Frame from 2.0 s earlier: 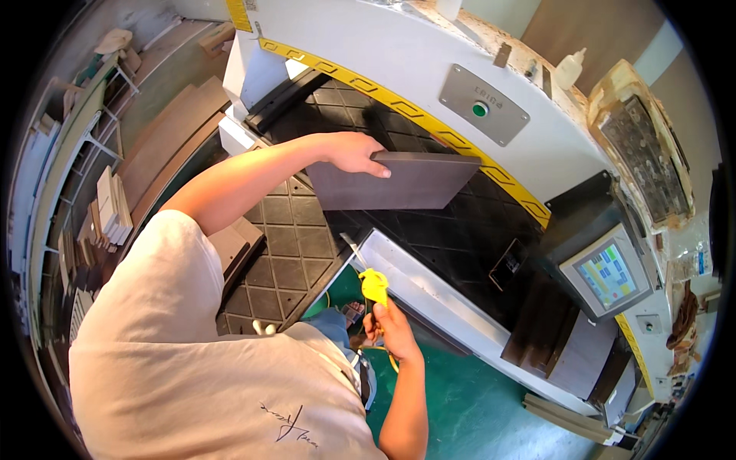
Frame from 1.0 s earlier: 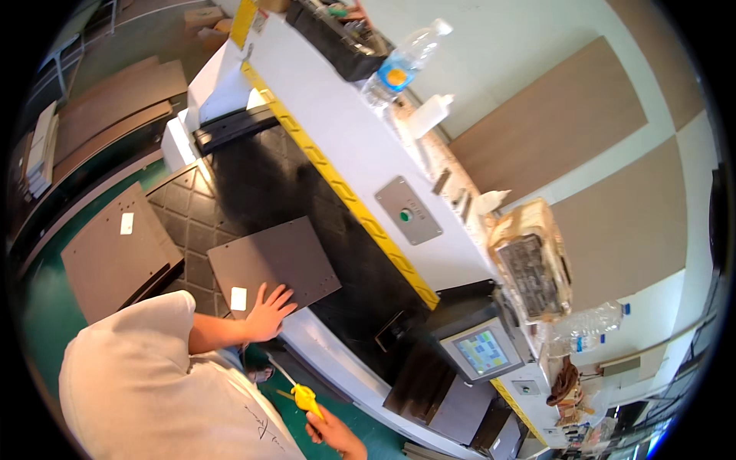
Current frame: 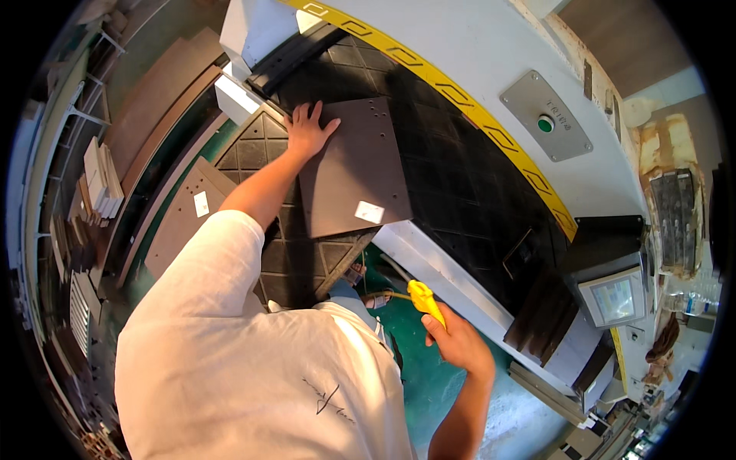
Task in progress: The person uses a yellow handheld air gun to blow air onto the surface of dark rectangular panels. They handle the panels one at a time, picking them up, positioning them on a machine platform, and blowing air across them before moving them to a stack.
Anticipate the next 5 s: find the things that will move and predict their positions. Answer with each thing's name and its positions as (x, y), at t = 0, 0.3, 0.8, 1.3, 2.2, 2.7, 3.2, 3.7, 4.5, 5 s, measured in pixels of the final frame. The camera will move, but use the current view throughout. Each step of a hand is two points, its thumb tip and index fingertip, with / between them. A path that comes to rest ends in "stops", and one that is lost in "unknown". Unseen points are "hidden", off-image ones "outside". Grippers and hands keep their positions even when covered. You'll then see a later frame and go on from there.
yellow air gun: (423, 299) (441, 227) (424, 261) (441, 290) (529, 213) (454, 306) (460, 369) (451, 443) (444, 359) (460, 350)
dark brown drilled panel: (354, 167) (373, 175) (376, 168) (409, 117) (417, 108) (416, 111) stops
left hand: (339, 122)/(320, 102) (332, 164)/(314, 141) (364, 224)/(334, 179) (408, 155)/(381, 115) (422, 139)/(393, 101) (421, 137)/(392, 100) (401, 165)/(394, 137) (381, 189)/(376, 166) (382, 187)/(377, 163) (470, 198)/(468, 194)
right hand: (431, 310)/(431, 302) (435, 246)/(441, 242) (417, 280)/(417, 276) (432, 320)/(428, 293) (479, 250)/(503, 216) (423, 335)/(439, 309) (437, 386)/(428, 386) outside/(445, 448) (427, 378)/(424, 368) (469, 364)/(435, 351)

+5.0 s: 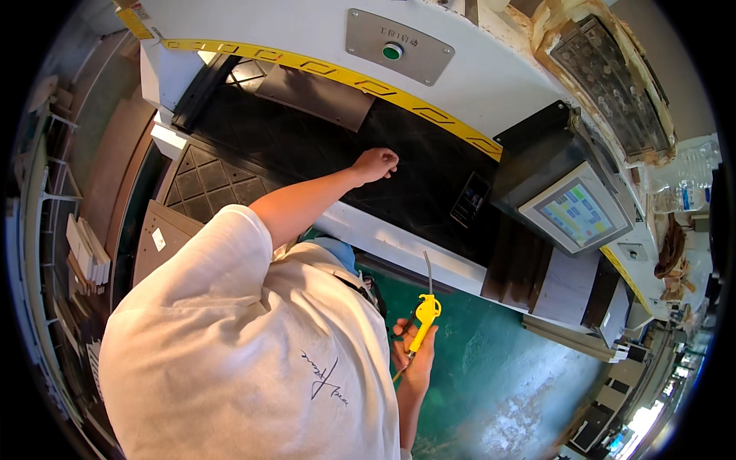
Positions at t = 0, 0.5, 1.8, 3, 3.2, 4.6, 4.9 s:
yellow air gun: (427, 313) (420, 326) (385, 303) (385, 306) (388, 305) (386, 306) (402, 314)
left hand: (395, 159)/(394, 156) (430, 182)/(427, 179) (459, 195)/(454, 195) (463, 197)/(452, 194) (463, 191)/(453, 192) (459, 206)/(453, 197) (459, 197)/(452, 193)
right hand: (441, 326)/(401, 320) (419, 337)/(393, 337) (388, 315)/(382, 321) (389, 318)/(382, 325) (390, 317)/(383, 324) (389, 318)/(382, 323) (402, 326)/(391, 326)

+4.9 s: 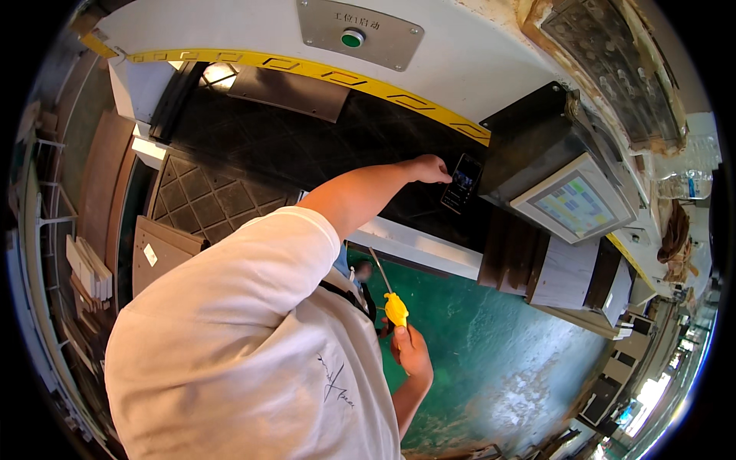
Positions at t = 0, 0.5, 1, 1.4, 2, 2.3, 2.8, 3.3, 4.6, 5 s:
yellow air gun: (396, 310) (383, 316) (397, 340) (432, 321) (398, 206) (349, 182) (356, 193) (344, 257) (445, 372) (526, 327)
dark brown drilled panel: (289, 92) (289, 92) (292, 92) (292, 95) (308, 175) (312, 176) (310, 175) (314, 174) (500, 320) (557, 296)
left hand: (452, 183)/(444, 179) (456, 177)/(444, 177) (311, 110)/(307, 96) (303, 123)/(290, 96) (288, 193)/(287, 173) (252, 164)/(251, 148) (249, 167)/(252, 147) (255, 165)/(256, 147) (432, 268)/(439, 254) (512, 258)/(515, 233)
right hand: (396, 324)/(386, 323) (386, 328)/(377, 330) (413, 347)/(392, 349) (428, 333)/(405, 335) (392, 221)/(381, 226) (349, 196)/(350, 206) (361, 204)/(358, 211) (346, 265)/(349, 248) (417, 364)/(425, 358) (510, 321)/(513, 318)

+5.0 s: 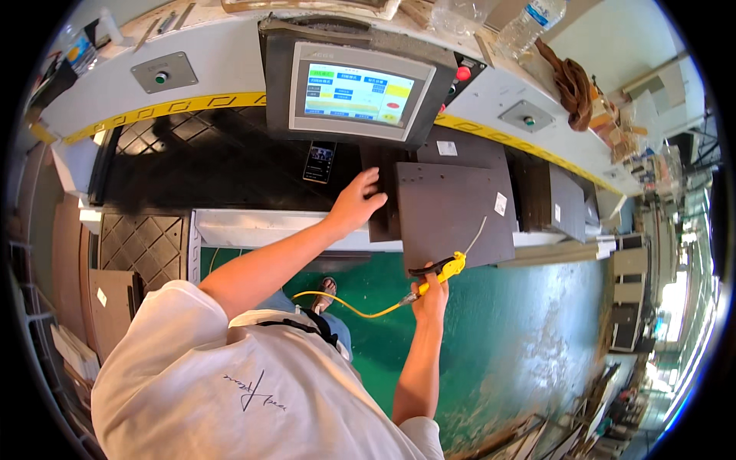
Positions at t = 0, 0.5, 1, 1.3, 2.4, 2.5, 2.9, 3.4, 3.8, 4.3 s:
yellow air gun: (451, 268) (462, 241) (249, 223) (158, 304) (191, 247) (191, 255) (192, 229) (189, 246) (221, 294) (268, 265)
dark brown drilled panel: (453, 214) (467, 189) stops
dark brown drilled panel: (112, 308) (112, 308) (132, 326) (125, 327) (163, 256) (175, 246) (194, 241) stops
left hand: (379, 197)/(376, 173) (207, 260)/(205, 253) (114, 335)/(105, 340) (117, 308)/(108, 307) (139, 255)/(129, 251) (149, 242)/(140, 236) (160, 241)/(153, 230) (168, 271)/(155, 261) (179, 276)/(170, 261) (198, 283)/(198, 252)
right hand: (427, 267)/(430, 264) (438, 240)/(432, 237) (254, 246)/(252, 240) (161, 298)/(168, 310) (194, 264)/(203, 263) (193, 259)/(202, 257) (194, 245)/(203, 246) (191, 259)/(200, 253) (224, 312)/(230, 295) (264, 291)/(273, 284)

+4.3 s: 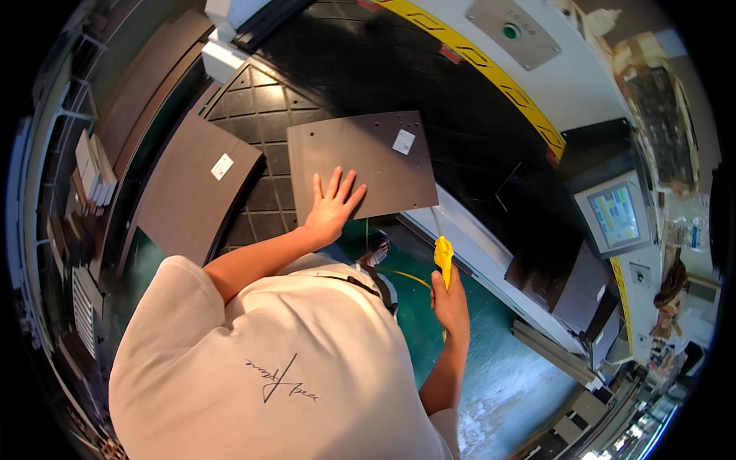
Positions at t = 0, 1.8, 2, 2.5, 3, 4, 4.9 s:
yellow air gun: (443, 254) (410, 273) (455, 264) (387, 216) (389, 106) (471, 179) (496, 105)
dark brown drilled panel: (362, 166) (384, 148) (387, 153) (380, 120) (375, 106) (397, 55) (392, 51)
left hand: (336, 211)/(363, 185) (346, 178)/(368, 151) (351, 194)/(371, 167) (327, 153)/(315, 114) (359, 161)/(343, 126) (400, 79)/(378, 49) (397, 76)/(377, 48)
right hand: (429, 275)/(431, 270) (415, 287)/(414, 286) (434, 280)/(432, 282) (394, 232)/(397, 225) (388, 123)/(394, 126) (444, 212)/(449, 179) (451, 129)/(468, 110)

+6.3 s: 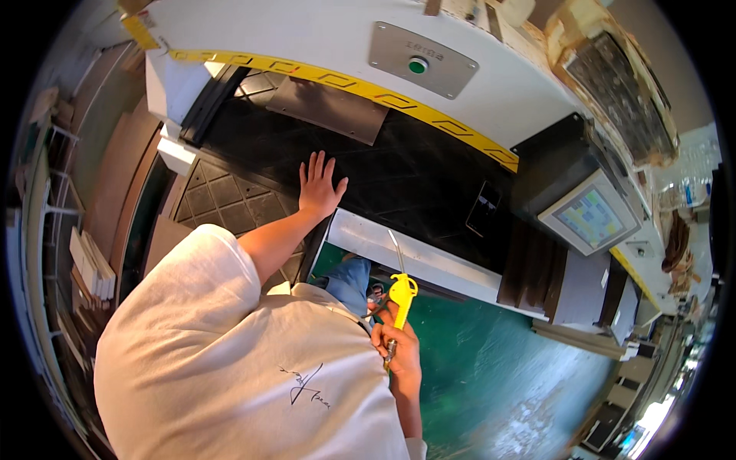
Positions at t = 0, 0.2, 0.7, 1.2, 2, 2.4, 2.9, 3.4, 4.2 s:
yellow air gun: (403, 293) (390, 285) (389, 287) (391, 286) (393, 288) (405, 298) (413, 304) (400, 307) (393, 313)
right hand: (388, 325)/(383, 297) (373, 318)/(375, 291) (371, 320)/(377, 294) (373, 315)/(376, 292) (397, 304)/(376, 298) (413, 308)/(385, 308) (413, 315)/(391, 315) (384, 322)/(383, 316) (385, 330)/(384, 323)

